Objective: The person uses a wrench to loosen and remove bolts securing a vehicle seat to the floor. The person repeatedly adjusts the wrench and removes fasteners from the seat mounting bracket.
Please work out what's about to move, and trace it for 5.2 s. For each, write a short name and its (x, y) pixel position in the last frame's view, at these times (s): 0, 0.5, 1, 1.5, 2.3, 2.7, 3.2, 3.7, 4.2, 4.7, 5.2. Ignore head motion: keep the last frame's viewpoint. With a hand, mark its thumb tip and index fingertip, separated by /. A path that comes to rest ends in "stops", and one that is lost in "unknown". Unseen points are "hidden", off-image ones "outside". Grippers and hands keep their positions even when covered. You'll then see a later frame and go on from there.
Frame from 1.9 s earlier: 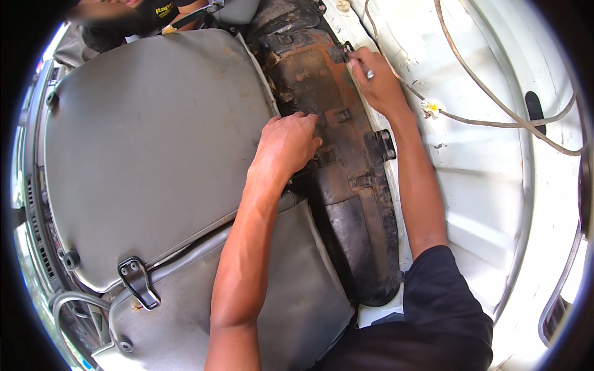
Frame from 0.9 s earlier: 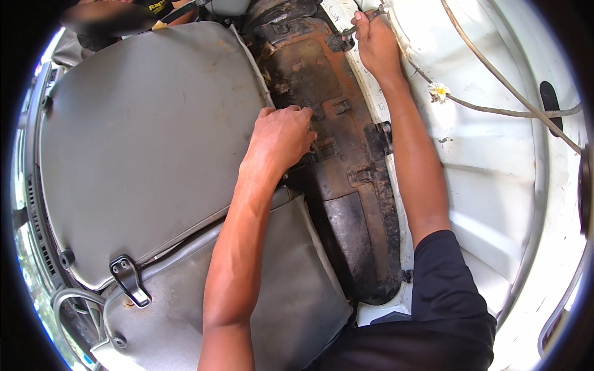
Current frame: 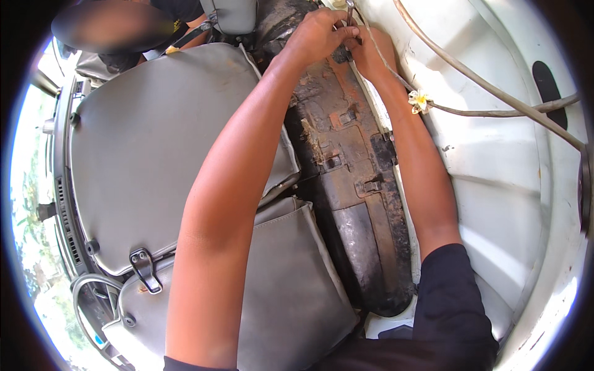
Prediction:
metal socket wrench: (350, 19) (346, 21) (350, 31) (353, 37) hidden hidden hidden hidden hidden hidden (358, 51)
left hand: (352, 30)/(348, 23) (338, 13)/(332, 12) (349, 10)/(341, 7) (353, 21)/(349, 16) (327, 17)/(323, 27) (340, 21)/(333, 24) (354, 66)/(360, 55) (329, 19)/(328, 26) (340, 19)/(334, 21) (357, 33)/(352, 30) (355, 64)/(367, 51)
right hand: (340, 33)/(342, 28) (361, 11)/(359, 22) (364, 10)/(358, 28) (363, 9)/(355, 30) (384, 7)/(368, 30) (382, 6)/(367, 31) (382, 7)/(368, 32) (382, 6)/(369, 32) (379, 6)/(368, 31) (382, 9)/(368, 31) (368, 10)/(352, 32)

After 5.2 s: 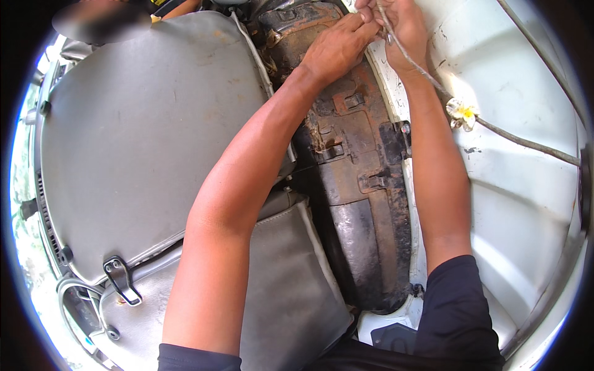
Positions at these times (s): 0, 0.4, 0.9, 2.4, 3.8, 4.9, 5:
metal socket wrench: (378, 26) (369, 28) hidden (378, 16) (388, 11) (384, 23) (379, 15)
left hand: (367, 42)/(383, 30) (365, 73)/(381, 61) (260, 117)/(268, 120) (334, 125)/(329, 101) (332, 123)/(336, 116) stops
right hand: outside/(372, 4) outside/(363, 10) outside/(354, 7) (367, 21)/(374, 25) (386, 7)/(388, 5) (398, 25)/(405, 19) (392, 17)/(400, 10)

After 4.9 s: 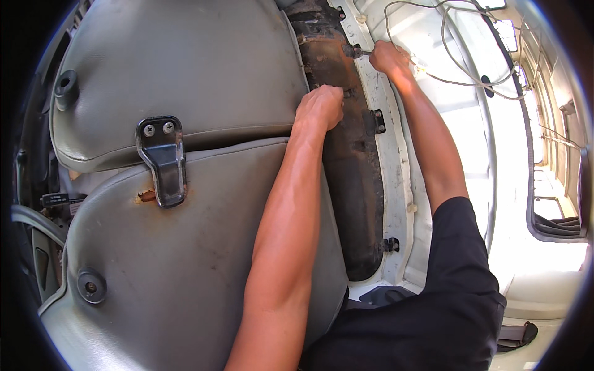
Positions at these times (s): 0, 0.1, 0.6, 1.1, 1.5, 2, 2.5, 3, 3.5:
right hand: (377, 56)/(380, 53) (376, 50)/(379, 47) (375, 42)/(379, 38) (372, 42)/(375, 34) (372, 53)/(371, 49) (372, 52)/(369, 48) (375, 42)/(375, 43) (366, 48)/(360, 46) (360, 53)/(360, 51)

